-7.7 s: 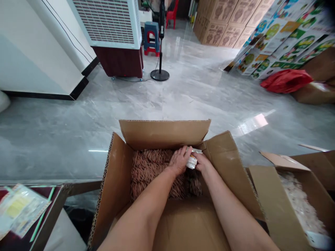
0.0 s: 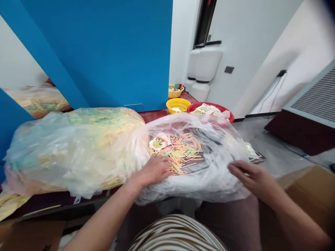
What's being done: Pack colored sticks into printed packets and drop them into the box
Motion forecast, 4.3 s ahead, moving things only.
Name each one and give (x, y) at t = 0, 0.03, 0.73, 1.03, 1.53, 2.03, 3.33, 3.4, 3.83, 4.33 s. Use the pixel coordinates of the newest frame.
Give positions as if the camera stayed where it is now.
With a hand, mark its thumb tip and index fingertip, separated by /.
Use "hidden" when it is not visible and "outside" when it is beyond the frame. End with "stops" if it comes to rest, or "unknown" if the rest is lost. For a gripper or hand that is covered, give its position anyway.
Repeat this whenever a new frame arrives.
bunch of colored sticks: hidden hidden hidden hidden (178, 136) (171, 144) (188, 155) (191, 150) (182, 140) (164, 136)
left hand: (171, 171)/(171, 171) (171, 173)/(170, 173) (161, 179)/(165, 177) (161, 177)/(165, 176) (170, 149)/(170, 144) (164, 135)/(167, 137) (162, 141)/(156, 139) (161, 141)/(156, 139) (157, 137)/(157, 138) (158, 137)/(158, 139)

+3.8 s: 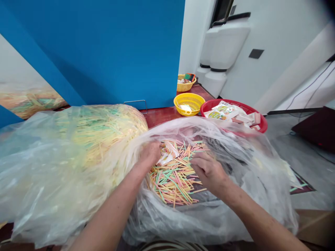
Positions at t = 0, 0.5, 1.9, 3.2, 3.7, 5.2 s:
printed packet: (167, 153) (164, 154) (226, 179) (231, 185) stops
bunch of colored sticks: (193, 160) (169, 149) hidden hidden hidden hidden
bunch of colored sticks: hidden hidden hidden (172, 164) (171, 162) (180, 176)
left hand: (159, 147)/(161, 148) (161, 149)/(161, 150) (178, 187)/(177, 174) (167, 147)/(173, 151) (167, 149)/(175, 149) (183, 181)/(189, 174)
right hand: (192, 166)/(189, 173) (172, 148)/(172, 152) (231, 170)/(223, 162) (177, 162)/(175, 166) (175, 160)/(176, 167) (186, 176)/(183, 182)

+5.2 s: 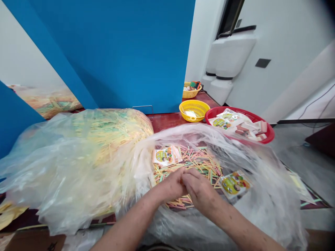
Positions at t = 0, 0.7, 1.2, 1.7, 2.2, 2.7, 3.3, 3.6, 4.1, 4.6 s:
printed packet: (164, 155) (170, 156) (172, 154) (172, 166) (173, 174) (169, 170) (198, 194) (211, 189) (234, 181) (234, 181)
bunch of colored sticks: (184, 179) (179, 162) (176, 154) hidden hidden hidden hidden hidden hidden hidden
left hand: (187, 184)/(192, 178) (163, 153)/(163, 155) (167, 153)/(169, 155) (175, 162)/(171, 170) (171, 171)/(176, 165) (167, 172)/(174, 162) (189, 191)/(194, 180) (171, 167)/(173, 161) (167, 166)/(170, 161) (186, 154)/(190, 158)

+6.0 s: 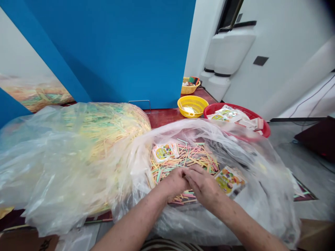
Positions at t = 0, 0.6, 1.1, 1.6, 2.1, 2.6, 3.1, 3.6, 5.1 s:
printed packet: (164, 152) (168, 154) (167, 156) (168, 157) (171, 161) (176, 169) (172, 162) (178, 166) (236, 178)
bunch of colored sticks: (186, 178) (183, 148) (173, 149) hidden hidden hidden hidden hidden hidden
left hand: (197, 186)/(197, 177) (166, 146)/(162, 148) (163, 148)/(163, 150) (163, 150)/(163, 152) (172, 156)/(170, 163) (175, 163)/(178, 165) (167, 163)/(172, 158) (177, 166)/(182, 158) (170, 154)/(170, 147)
right hand: (190, 174)/(183, 179) (185, 151)/(186, 158) (179, 150)/(177, 155) unknown

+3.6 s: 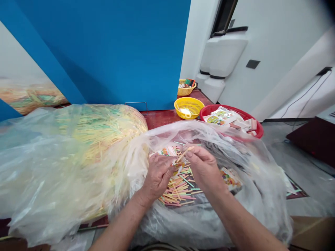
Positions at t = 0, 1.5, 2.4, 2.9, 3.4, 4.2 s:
printed packet: (175, 169) (231, 179) stops
bunch of colored sticks: hidden hidden (189, 146) (175, 158) (174, 160) (178, 166)
left hand: (173, 168)/(179, 160) (167, 157)/(167, 149) (182, 163)/(184, 158) (177, 154)/(179, 156) (181, 155)/(178, 158) (185, 172)/(184, 174)
right hand: (187, 155)/(184, 156) (202, 170)/(194, 166) (194, 154)/(185, 146) (181, 168)/(172, 147) (175, 154)/(172, 151) (180, 170)/(177, 170)

